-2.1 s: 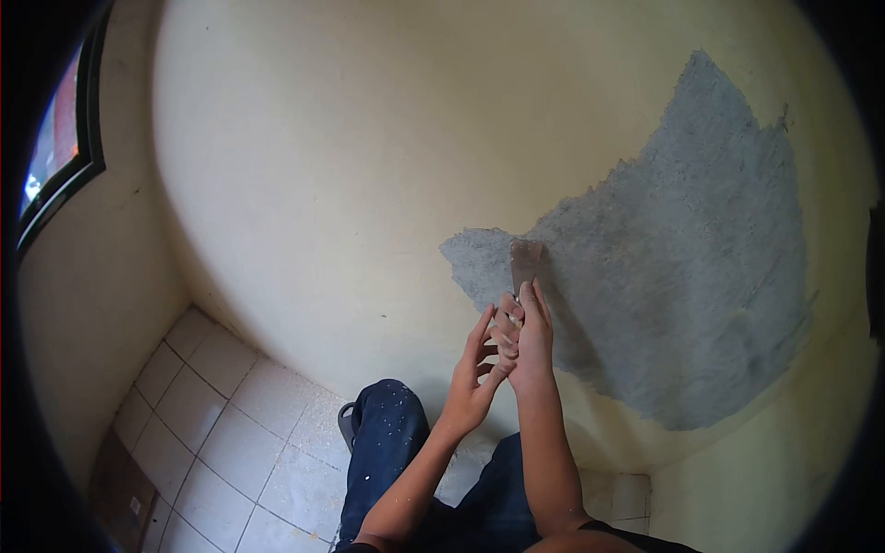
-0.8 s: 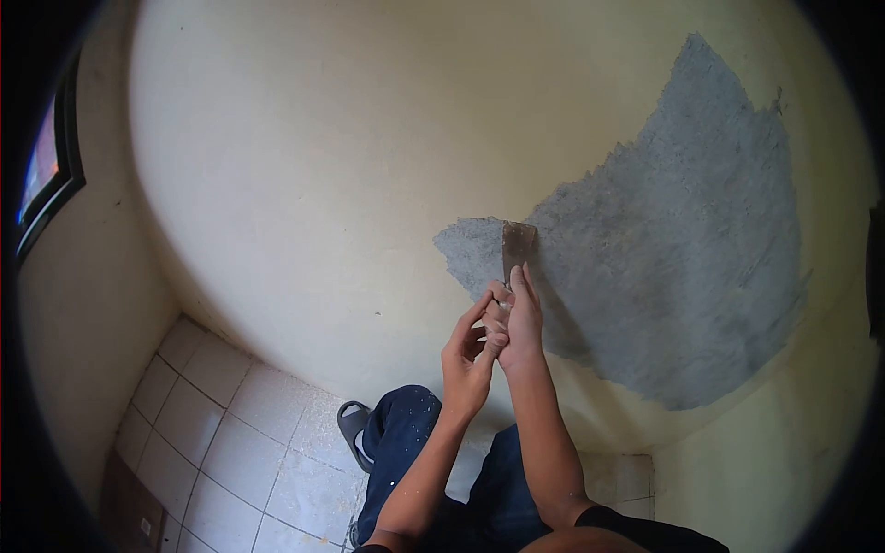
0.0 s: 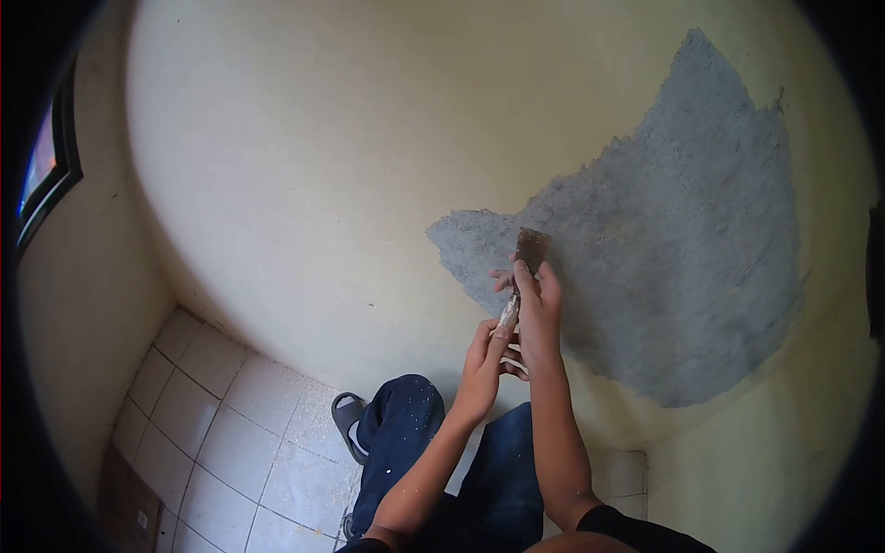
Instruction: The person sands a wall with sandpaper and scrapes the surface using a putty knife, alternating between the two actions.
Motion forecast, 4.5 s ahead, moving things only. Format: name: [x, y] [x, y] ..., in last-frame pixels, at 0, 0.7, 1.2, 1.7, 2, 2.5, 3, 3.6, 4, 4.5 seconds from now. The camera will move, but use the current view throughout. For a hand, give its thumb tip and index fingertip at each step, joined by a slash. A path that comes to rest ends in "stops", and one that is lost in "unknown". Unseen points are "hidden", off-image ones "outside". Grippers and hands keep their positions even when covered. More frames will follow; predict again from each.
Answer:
putty knife with wooden handle: [520, 279] [513, 272] [511, 277] [513, 265] [510, 274] [515, 262] [514, 275] [486, 322] [582, 283] [589, 226]
left hand: [502, 327]/[517, 327] [504, 301]/[515, 325] [502, 299]/[513, 325] [503, 288]/[513, 316] [500, 299]/[509, 325] [503, 291]/[513, 319] [505, 294]/[513, 324] [478, 344]/[487, 371] [512, 346]/[510, 367] [487, 387]/[480, 386]
right hand: [521, 263]/[511, 258] [524, 228]/[497, 243] [521, 229]/[495, 248] [524, 217]/[499, 238] [523, 229]/[497, 250] [526, 217]/[499, 239] [529, 224]/[503, 243] [489, 319]/[460, 328] [582, 289]/[569, 284] [585, 228]/[593, 251]

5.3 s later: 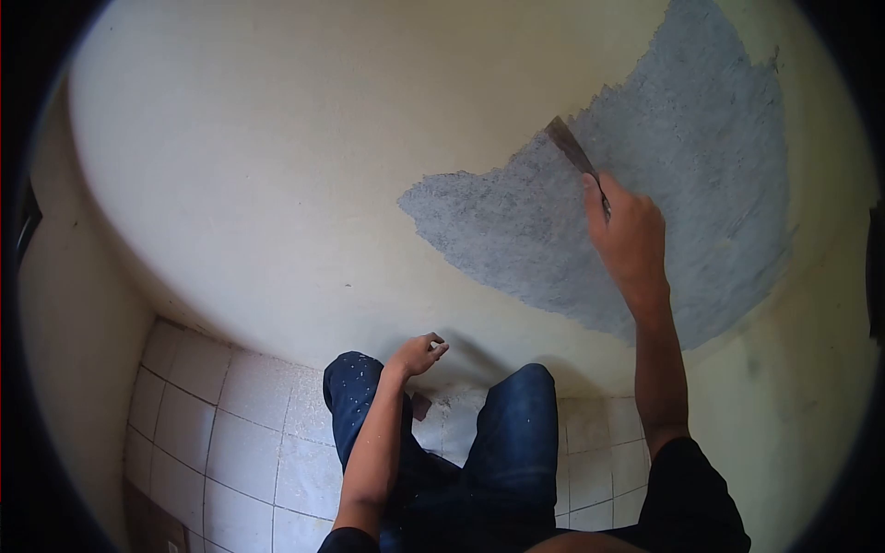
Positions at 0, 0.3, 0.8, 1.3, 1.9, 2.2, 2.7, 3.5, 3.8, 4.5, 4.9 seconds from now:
putty knife with wooden handle: [595, 177] [585, 182] [579, 176] [575, 167] [561, 168] [538, 159] [564, 217] [538, 210] stops
left hand: [448, 346]/[441, 346] [438, 351]/[430, 351] [427, 350]/[420, 349] [434, 354]/[426, 351] [457, 368]/[448, 363] [466, 371]/[458, 366] [458, 361]/[450, 354] stops
right hand: [585, 182]/[597, 202] [580, 189]/[592, 205] [576, 182]/[589, 197] [572, 174]/[589, 187] [561, 179]/[574, 193] [541, 171]/[552, 186] [558, 205]/[543, 206] [540, 170]/[519, 159] stops

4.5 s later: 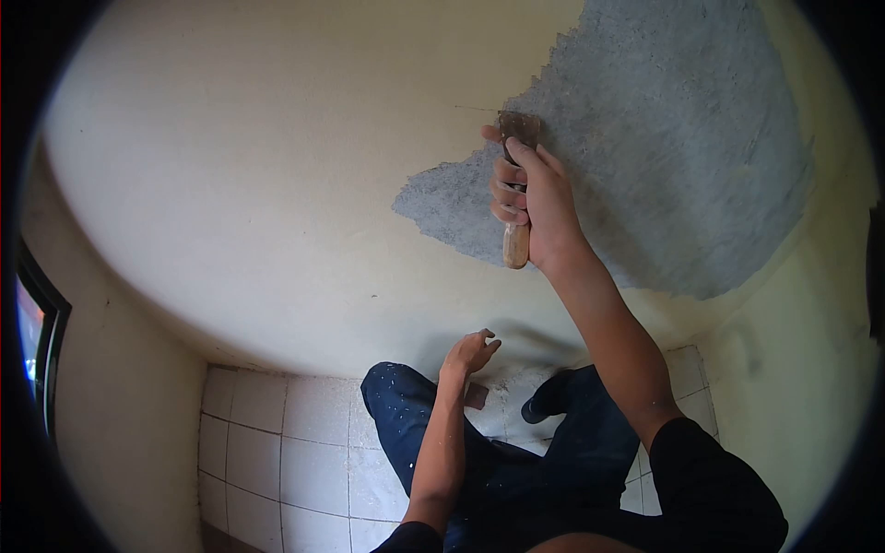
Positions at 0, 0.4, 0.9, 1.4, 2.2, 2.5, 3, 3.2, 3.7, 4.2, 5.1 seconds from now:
putty knife with wooden handle: [517, 187] [519, 185] [516, 183] [420, 200] [528, 185] [525, 169] [519, 167] [518, 166] [516, 166] [473, 172] [516, 165]
right hand: [511, 142]/[485, 137] [512, 140]/[483, 134] [509, 139]/[479, 137] [415, 137]/[376, 148] [526, 131]/[491, 139] [522, 123]/[485, 126] [513, 122]/[477, 125] [515, 115]/[475, 124] [508, 111]/[472, 126] [467, 113]/[435, 137] [511, 111]/[477, 126]

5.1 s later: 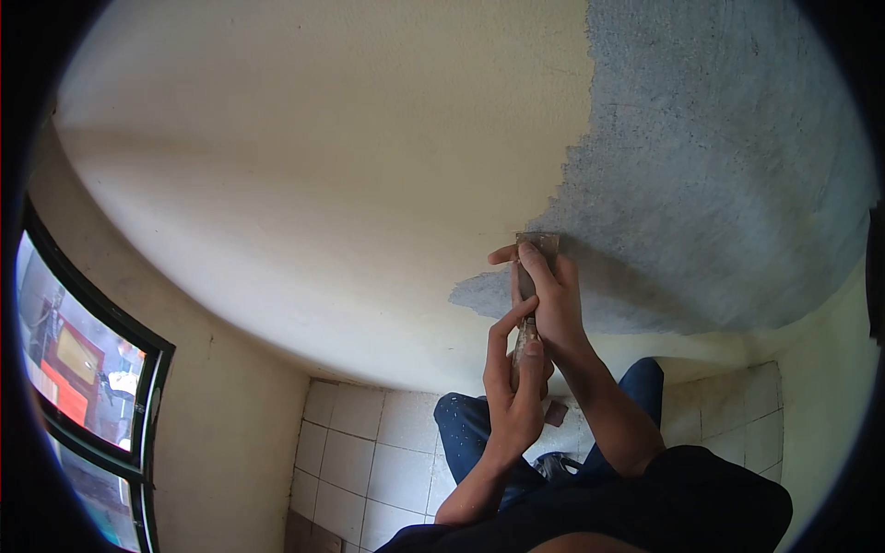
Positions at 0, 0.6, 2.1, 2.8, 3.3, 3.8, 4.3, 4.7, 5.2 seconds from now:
right hand: [528, 242]/[495, 262] [528, 242]/[499, 262] [522, 245]/[498, 273] [522, 244]/[500, 272] [523, 242]/[500, 269] [515, 249]/[496, 279] [507, 246]/[490, 275] stops

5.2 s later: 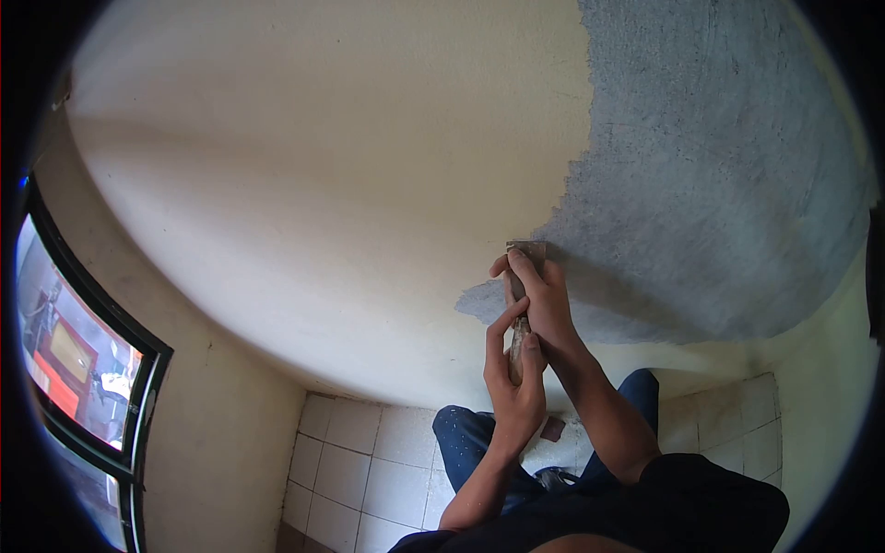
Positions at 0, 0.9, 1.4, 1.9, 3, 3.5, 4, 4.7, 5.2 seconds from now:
putty knife with wooden handle: [521, 310] [517, 307] [514, 307] [519, 308] [519, 309] [516, 310] [517, 309] [500, 308] [504, 310]
left hand: [529, 338]/[521, 303] [521, 332]/[516, 303] [518, 330]/[513, 305] [525, 332]/[521, 303] [528, 334]/[519, 304] [524, 335]/[516, 304] [525, 335]/[518, 305] [503, 333]/[498, 305] [513, 333]/[506, 302]
right hand: [515, 250]/[497, 276] [515, 249]/[496, 277] [513, 251]/[495, 279] [515, 248]/[497, 277] [510, 251]/[499, 280] [509, 251]/[495, 282] [511, 249]/[498, 281] [493, 249]/[479, 278] [497, 249]/[482, 278]

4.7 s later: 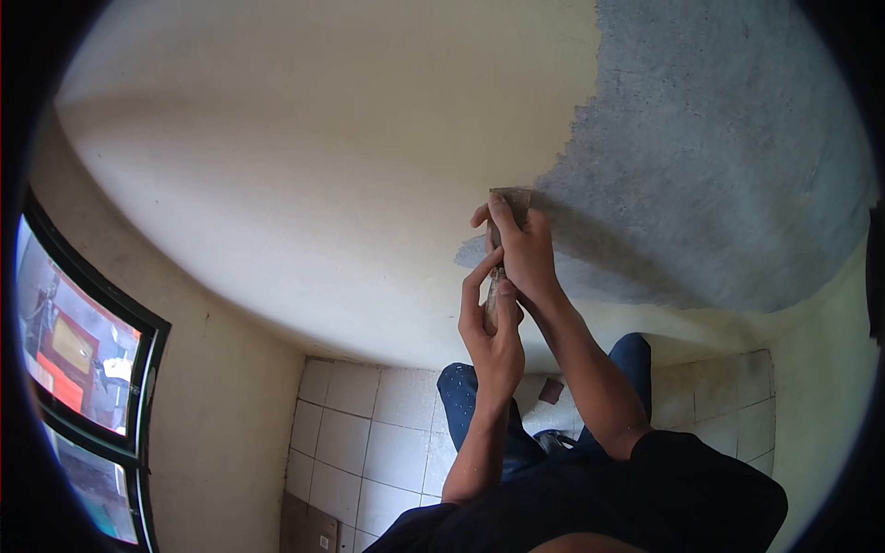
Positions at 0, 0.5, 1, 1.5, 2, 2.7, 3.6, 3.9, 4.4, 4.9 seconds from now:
putty knife with wooden handle: [501, 259] [505, 261] [505, 259] [559, 340] [547, 366] [607, 402] [652, 337] [597, 338] [534, 281] [538, 267]
left hand: [504, 284]/[499, 255] [514, 284]/[507, 252] [512, 282]/[505, 253] [557, 375]/[549, 345] [549, 388]/[546, 370] [606, 422]/[606, 397] [607, 351]/[609, 319] [591, 353]/[575, 302] [539, 304]/[528, 260] [533, 280]/[523, 235]
right hand: [493, 197]/[479, 227] [497, 196]/[482, 227] [496, 197]/[485, 229] [554, 330]/[539, 343] [577, 385]/[565, 369] [617, 424]/[602, 411] [658, 336]/[637, 339] [607, 334]/[601, 326] [539, 259]/[518, 262] [538, 230]/[520, 239]

